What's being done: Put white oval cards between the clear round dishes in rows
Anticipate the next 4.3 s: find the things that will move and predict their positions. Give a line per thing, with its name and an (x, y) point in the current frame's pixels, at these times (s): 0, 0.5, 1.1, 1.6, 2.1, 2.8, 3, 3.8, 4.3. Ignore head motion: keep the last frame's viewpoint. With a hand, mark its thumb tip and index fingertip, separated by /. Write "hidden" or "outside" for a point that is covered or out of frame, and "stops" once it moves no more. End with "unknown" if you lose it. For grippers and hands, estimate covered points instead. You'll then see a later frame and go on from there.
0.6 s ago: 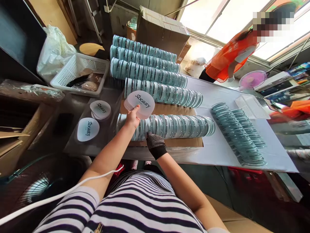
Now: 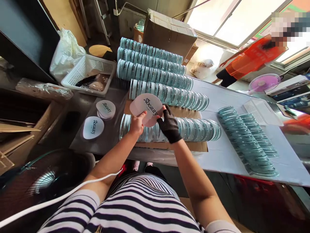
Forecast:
stack of white oval cards: (146, 109) (133, 104) (131, 104) (130, 105) (130, 105) (121, 102) (123, 104) (121, 105) (120, 106)
white oval card: hidden (157, 132) (141, 135) hidden hidden hidden hidden hidden hidden
white oval card: hidden hidden hidden hidden hidden (149, 136) (132, 140) hidden hidden
left hand: (146, 111)/(143, 106) (134, 104)/(131, 101) (130, 105)/(128, 102) (129, 105)/(127, 103) (132, 106)/(129, 103) (124, 103)/(121, 101) (123, 104)/(121, 103) (120, 105)/(118, 103) (120, 106)/(118, 104)
right hand: (159, 116)/(164, 106) (160, 140)/(161, 133) (141, 138)/(142, 137) (135, 139)/(135, 137) (141, 130)/(143, 131) (151, 140)/(154, 131) (134, 147)/(135, 136) (127, 137)/(128, 138) (131, 136)/(131, 137)

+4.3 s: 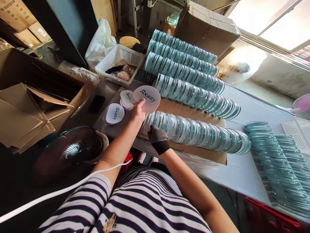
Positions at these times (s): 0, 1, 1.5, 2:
stack of white oval cards: (146, 98) (143, 99) (130, 106) (118, 113)
right hand: (149, 129)/(149, 130) (140, 135)/(143, 141) (142, 143)/(146, 143) (229, 137)/(226, 133)

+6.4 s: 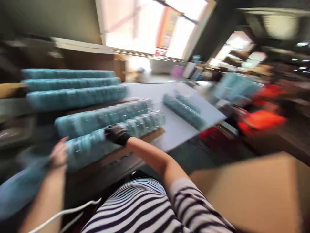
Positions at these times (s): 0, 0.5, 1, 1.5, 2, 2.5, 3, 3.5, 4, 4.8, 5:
right hand: (104, 136)/(105, 134) (66, 144)/(72, 141) (64, 152)/(67, 150) (83, 172)/(86, 171) (83, 139)/(84, 137) (94, 166)/(97, 165) (99, 131)/(103, 130) (99, 141)/(101, 140) (107, 156)/(108, 154) (103, 133)/(103, 134) unknown

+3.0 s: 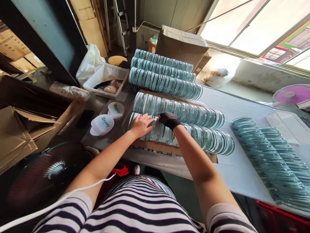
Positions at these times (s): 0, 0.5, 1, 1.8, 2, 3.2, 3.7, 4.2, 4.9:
left hand: (152, 126)/(154, 119) (153, 126)/(155, 120) (152, 126)/(155, 119) (159, 131)/(164, 119) (157, 130)/(162, 118) (171, 136)/(172, 123) (171, 136)/(172, 123) (179, 138)/(180, 124) (184, 141)/(184, 128)
right hand: (159, 120)/(160, 120) (155, 127)/(156, 127) (153, 143)/(152, 140) (162, 124)/(160, 124) unknown

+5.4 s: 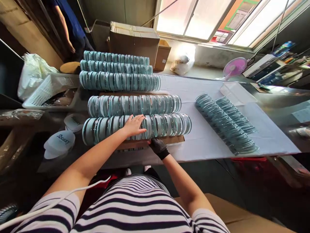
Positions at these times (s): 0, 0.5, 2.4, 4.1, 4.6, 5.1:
left hand: (146, 129)/(146, 117) (156, 129)/(153, 117) (163, 128)/(161, 117) unknown
right hand: (151, 138)/(152, 139) (153, 115)/(156, 114) (168, 128)/(167, 124) unknown

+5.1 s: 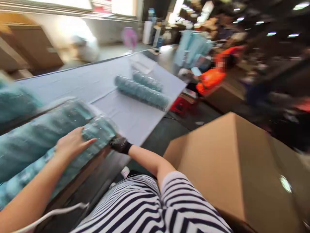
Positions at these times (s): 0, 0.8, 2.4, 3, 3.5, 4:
left hand: (94, 138)/(84, 130) (107, 131)/(96, 119) outside outside outside outside
right hand: (109, 145)/(106, 144) (100, 118)/(98, 115) (110, 156)/(113, 158) unknown

